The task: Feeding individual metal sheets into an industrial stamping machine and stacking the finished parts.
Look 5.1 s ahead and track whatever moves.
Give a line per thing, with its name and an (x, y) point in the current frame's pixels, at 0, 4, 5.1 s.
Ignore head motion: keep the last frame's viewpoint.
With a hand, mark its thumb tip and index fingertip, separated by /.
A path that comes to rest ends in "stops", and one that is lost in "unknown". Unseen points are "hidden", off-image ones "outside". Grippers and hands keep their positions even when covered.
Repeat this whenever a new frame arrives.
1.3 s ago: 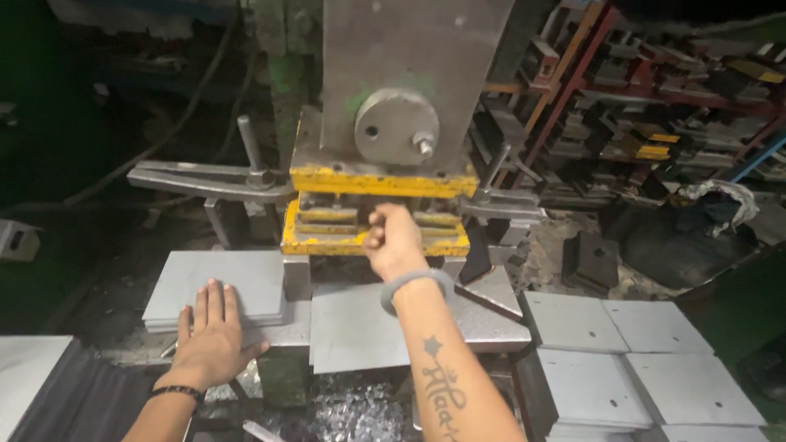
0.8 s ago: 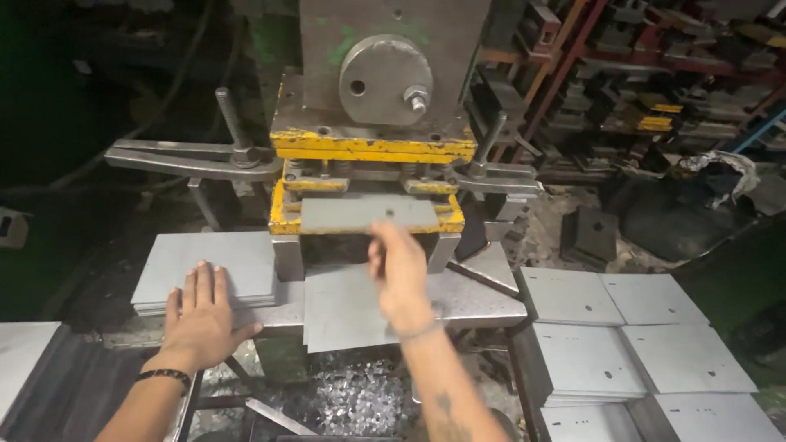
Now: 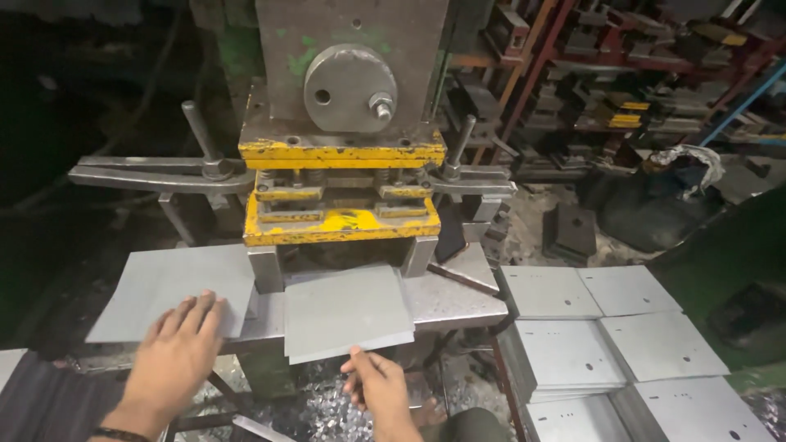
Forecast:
gray metal sheet: (348, 312) (298, 317) (298, 317)
gray metal sheet: (174, 292) (256, 338) (336, 211)
left hand: (215, 337)/(216, 297) (215, 282)/(216, 302) (232, 236)/(243, 232)

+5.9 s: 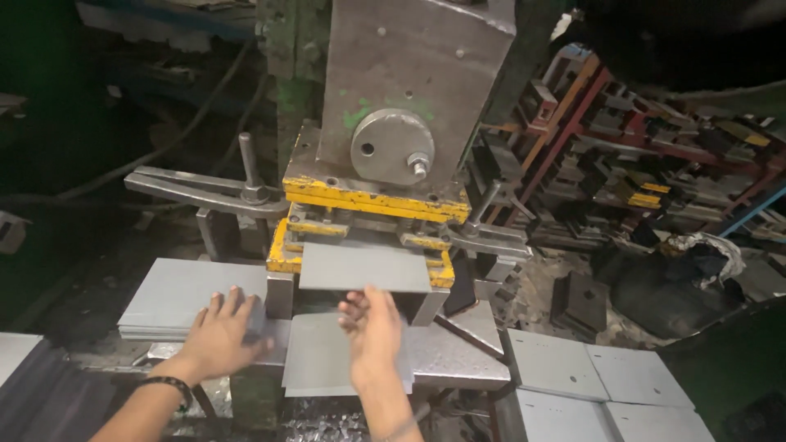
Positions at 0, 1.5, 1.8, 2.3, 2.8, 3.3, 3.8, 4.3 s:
gray metal sheet: (365, 268) (376, 284) (373, 295) (360, 258) (358, 251) (366, 242) (353, 246) (336, 340)
left hand: (265, 342)/(248, 291) (322, 264)/(331, 275) (320, 275)/(328, 284) (285, 264)/(296, 269) (249, 282)/(245, 279) (263, 348)/(243, 298) (259, 349)/(244, 305) (242, 355)/(237, 319)
right hand: (368, 285)/(364, 290) (367, 314)/(357, 322) (360, 324)/(352, 333) (354, 255)/(349, 259) (359, 247)/(355, 251) (362, 243)/(359, 255) (370, 238)/(371, 238) (355, 385)/(349, 400)

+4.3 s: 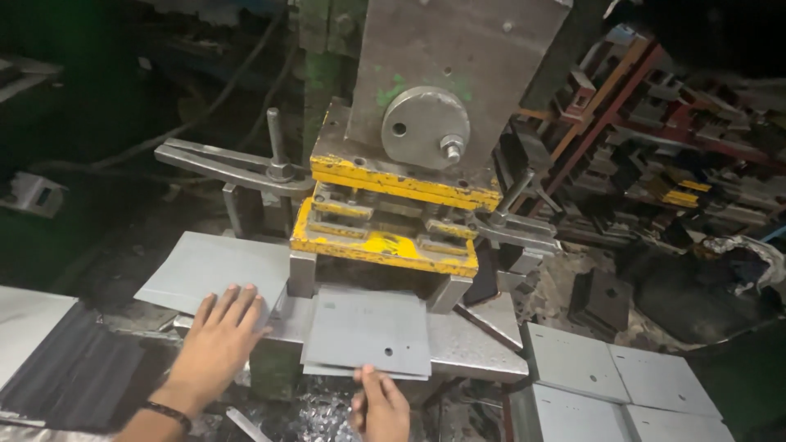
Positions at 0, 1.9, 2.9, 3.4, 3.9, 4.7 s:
gray metal sheet: (215, 277) (295, 309) (396, 237) (392, 235) (391, 237) (387, 243)
left hand: (261, 332)/(258, 296) (235, 239)/(249, 237) (311, 328)/(334, 316) unknown
right hand: (371, 369)/(364, 384) (323, 413)/(317, 415) (390, 231)/(381, 236) (396, 230)/(385, 237) (397, 229)/(386, 235) (398, 236)/(395, 235)

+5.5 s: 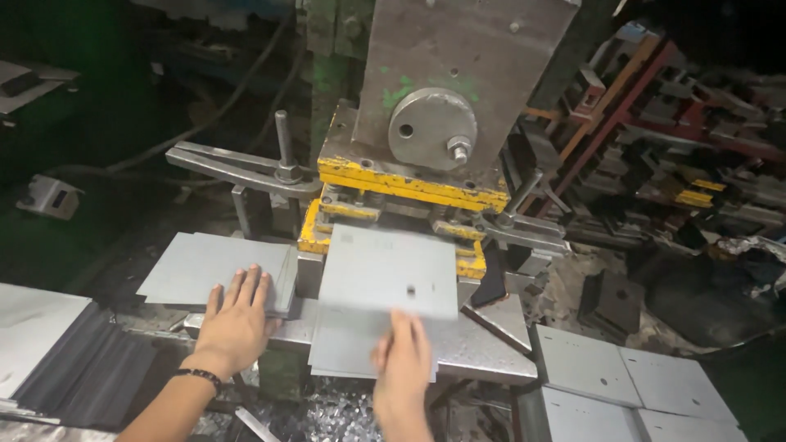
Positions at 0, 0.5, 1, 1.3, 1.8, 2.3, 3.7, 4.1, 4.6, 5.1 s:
gray metal sheet: (389, 271) (375, 335) (370, 344) (370, 344) (370, 344) (370, 344) (370, 344) (370, 344) (370, 344) hidden
gray metal sheet: (215, 270) (203, 265) (368, 324) (386, 258) (396, 233) (392, 233) (399, 234) (398, 230) (376, 305) (372, 327)
gray metal sheet: hidden hidden (220, 271) (220, 271) (220, 271) (220, 271) (220, 271) (220, 271) (220, 271) (209, 259)
left hand: (274, 324)/(262, 274) (223, 294)/(240, 268) (296, 277)/(312, 281) (322, 255)/(330, 252) (277, 260)/(288, 258) (274, 251)/(276, 248) (301, 327)/(275, 269) (299, 329)/(273, 271) (296, 322)/(274, 271) (258, 284)/(264, 268)
right hand: (398, 312)/(390, 318) (378, 382)/(364, 405) (338, 376)/(341, 353) (387, 290)/(371, 295) (393, 222)/(388, 230) (399, 226)/(390, 232) (406, 224)/(395, 232) (404, 221)/(403, 225) (379, 347)/(373, 355) (373, 355)/(365, 379)

